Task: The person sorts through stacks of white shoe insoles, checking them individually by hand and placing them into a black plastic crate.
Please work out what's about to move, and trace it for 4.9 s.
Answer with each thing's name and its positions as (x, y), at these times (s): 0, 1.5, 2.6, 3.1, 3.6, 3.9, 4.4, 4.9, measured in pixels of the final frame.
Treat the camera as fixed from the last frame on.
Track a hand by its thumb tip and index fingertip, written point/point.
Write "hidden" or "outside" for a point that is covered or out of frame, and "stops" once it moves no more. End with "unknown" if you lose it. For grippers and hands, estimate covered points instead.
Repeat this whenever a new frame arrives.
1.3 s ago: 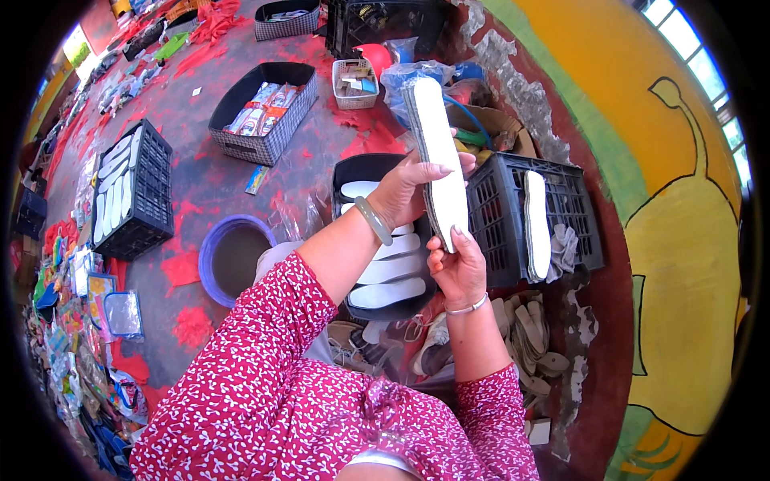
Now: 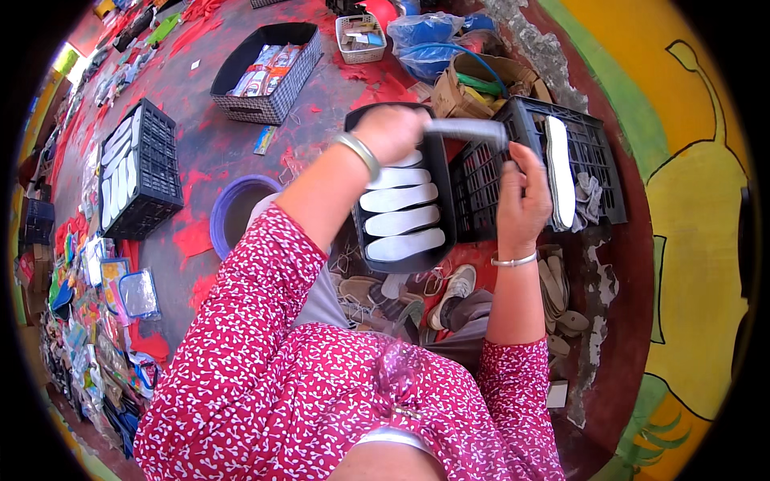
stack of plain white insoles: (463, 130) (442, 173) (411, 217) (404, 224) stops
white insole stack with round sticker: (559, 172) (559, 172) (559, 172) (559, 172) (559, 172) (559, 172) (558, 157) (577, 157)
left hand: (409, 137)/(419, 133) (428, 159)/(430, 146) (387, 105)/(372, 102) (396, 124)/(384, 116) (404, 133)/(392, 125) (410, 140)/(395, 139) (429, 139)/(423, 132) (454, 155)/(446, 151)
right hand: (498, 167)/(511, 146) (461, 203)/(468, 173) (412, 215)/(408, 205) (403, 226)/(399, 217) (399, 225)/(398, 218) (397, 219)/(395, 215) (551, 180)/(565, 174) (577, 184)/(579, 187)

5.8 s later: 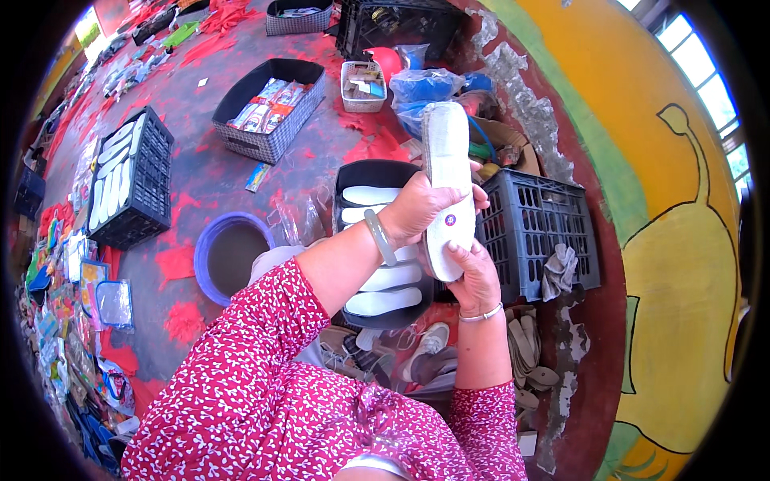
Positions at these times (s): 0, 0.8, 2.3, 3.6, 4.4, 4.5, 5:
white insole stack with round sticker: (448, 190) (432, 187) (425, 184) (433, 193) stops
left hand: (468, 192)/(477, 168) (438, 156)/(443, 135) (432, 169)/(439, 143) (453, 198)/(454, 179) (443, 173)/(451, 149) stops
right hand: (454, 241)/(443, 225) (463, 240)/(444, 225) (479, 233)/(450, 221) (414, 253)/(449, 220) (460, 240)/(442, 225) stops

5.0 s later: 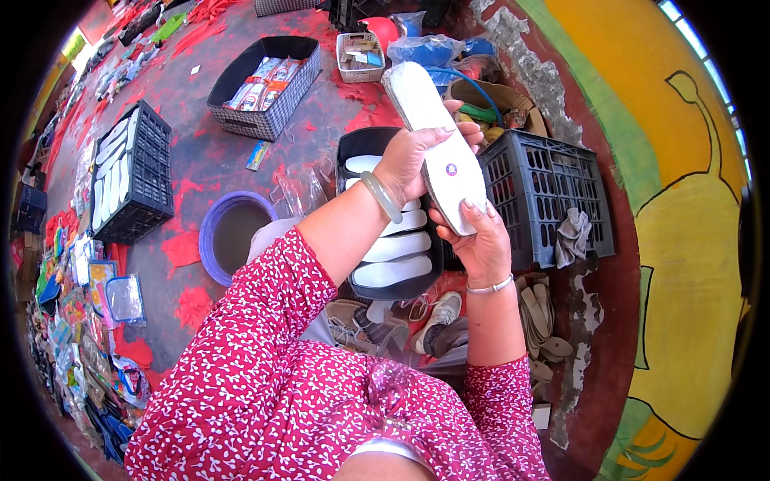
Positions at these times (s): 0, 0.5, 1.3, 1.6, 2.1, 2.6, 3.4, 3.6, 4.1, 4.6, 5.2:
white insole stack with round sticker: (438, 148) (462, 143) (443, 147) (436, 145) (424, 154) (433, 157) (448, 152) (457, 149) (455, 145) (450, 148) (415, 242)
left hand: (453, 135)/(459, 107) (471, 168)/(477, 130) (451, 138)/(464, 106) (445, 129)/(454, 99) (421, 99)/(422, 85) (431, 105)/(441, 83) (459, 144)/(461, 110) (467, 150)/(467, 125) (458, 148)/(461, 134) (443, 135)/(454, 135) (459, 222)/(463, 220)
right hand: (469, 199)/(455, 185) (472, 195)/(463, 186) (457, 204)/(446, 199) (467, 200)/(449, 190) (462, 205)/(442, 199) (463, 205)/(446, 199) (469, 199)/(455, 193) (483, 198)/(467, 194) (475, 198)/(462, 194) (503, 199)/(488, 182) (468, 224)/(459, 178)

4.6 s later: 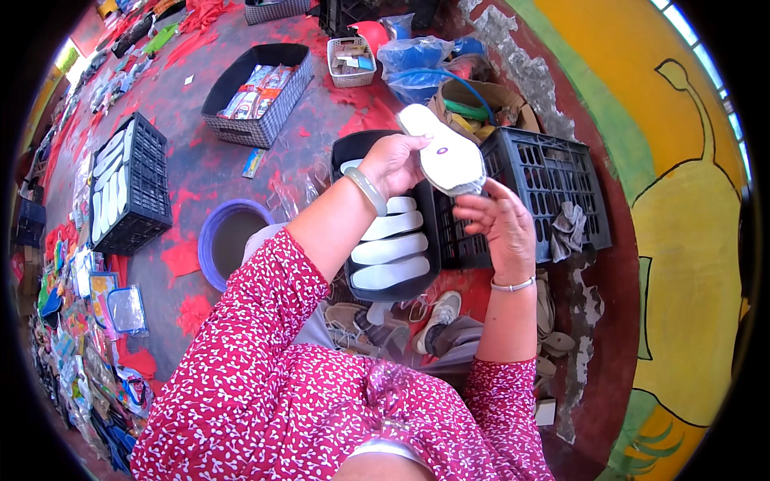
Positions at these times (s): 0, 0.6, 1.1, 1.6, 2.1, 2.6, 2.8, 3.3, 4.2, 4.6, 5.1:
white insole stack with round sticker: (440, 148) (409, 242) (427, 185) (417, 181) (392, 212) (394, 231) (394, 233) (392, 234) (394, 227) stops
left hand: (433, 136)/(444, 135) (452, 220)/(456, 218) (416, 175)/(422, 168) (373, 97)/(371, 103) (362, 128)/(359, 132) (379, 143)/(376, 142) (383, 143)/(379, 141) (390, 147)/(385, 145) (415, 152)/(399, 162) (403, 130)/(401, 126) (418, 144)/(408, 137)
right hand: (494, 196)/(480, 180) (461, 222)/(450, 177) (462, 216)/(474, 175) (438, 207)/(443, 186) (398, 212)/(398, 205) (401, 228)/(399, 223) (400, 231)/(397, 226) (397, 232)/(394, 226) (404, 223)/(404, 223) (480, 289)/(474, 285) (459, 401)/(456, 398)

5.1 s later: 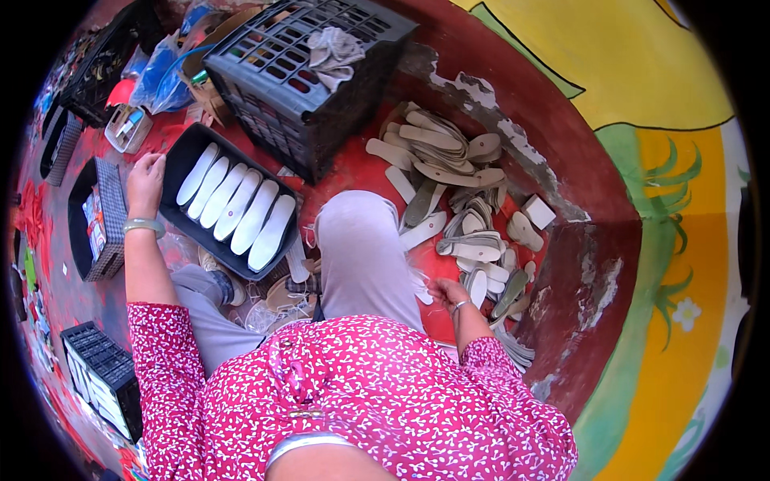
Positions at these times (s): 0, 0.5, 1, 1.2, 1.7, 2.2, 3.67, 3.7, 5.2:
thick stack of white insoles: (473, 221) (473, 221) (465, 218) (463, 216) (476, 231) (502, 183) (139, 203) (136, 208) (150, 196)
left hand: (158, 157)/(155, 158) (111, 189)/(116, 185) (102, 222)/(110, 221) (104, 228)/(111, 227) (120, 194)/(130, 193) (155, 187)/(165, 193) (121, 179)/(151, 157) (120, 181)/(150, 157) (131, 182)/(158, 166)
right hand: (438, 278)/(433, 278) (455, 258)/(458, 255) (464, 226)/(476, 201) (466, 222)/(473, 199) (477, 249)/(477, 243) (535, 201)/(537, 187) (198, 193)/(194, 194) (196, 199)/(191, 196) (199, 201)/(207, 159)

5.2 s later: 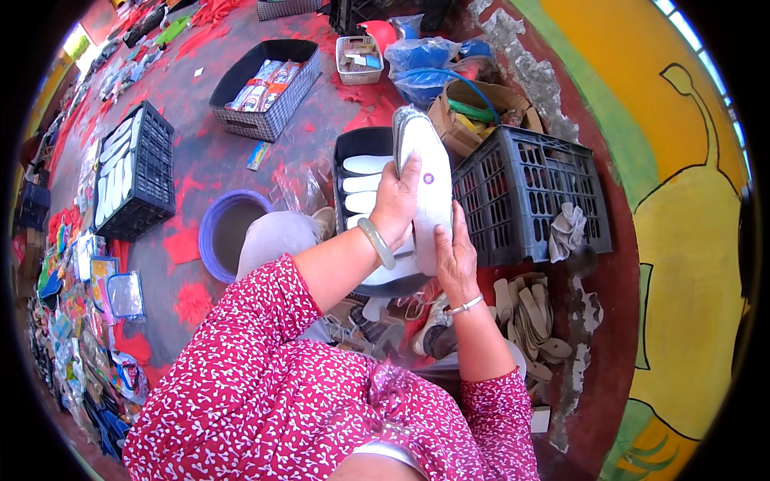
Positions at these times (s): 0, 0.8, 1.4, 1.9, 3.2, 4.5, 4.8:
thick stack of white insoles: (425, 189) (449, 199) (461, 204) (452, 200) (453, 201) (457, 216) (454, 217)
left hand: (411, 150)/(424, 160) (415, 150)/(410, 132) (421, 150)/(432, 141) (406, 144)/(432, 132) (470, 238)/(473, 194) (468, 242)/(477, 209) (466, 237)/(474, 208)
right hand: (435, 229)/(456, 203) (497, 236)/(500, 203) (531, 214)/(508, 214) (518, 218)/(486, 210) (473, 224)/(478, 193) (472, 221)/(466, 199) (475, 221)/(467, 198)

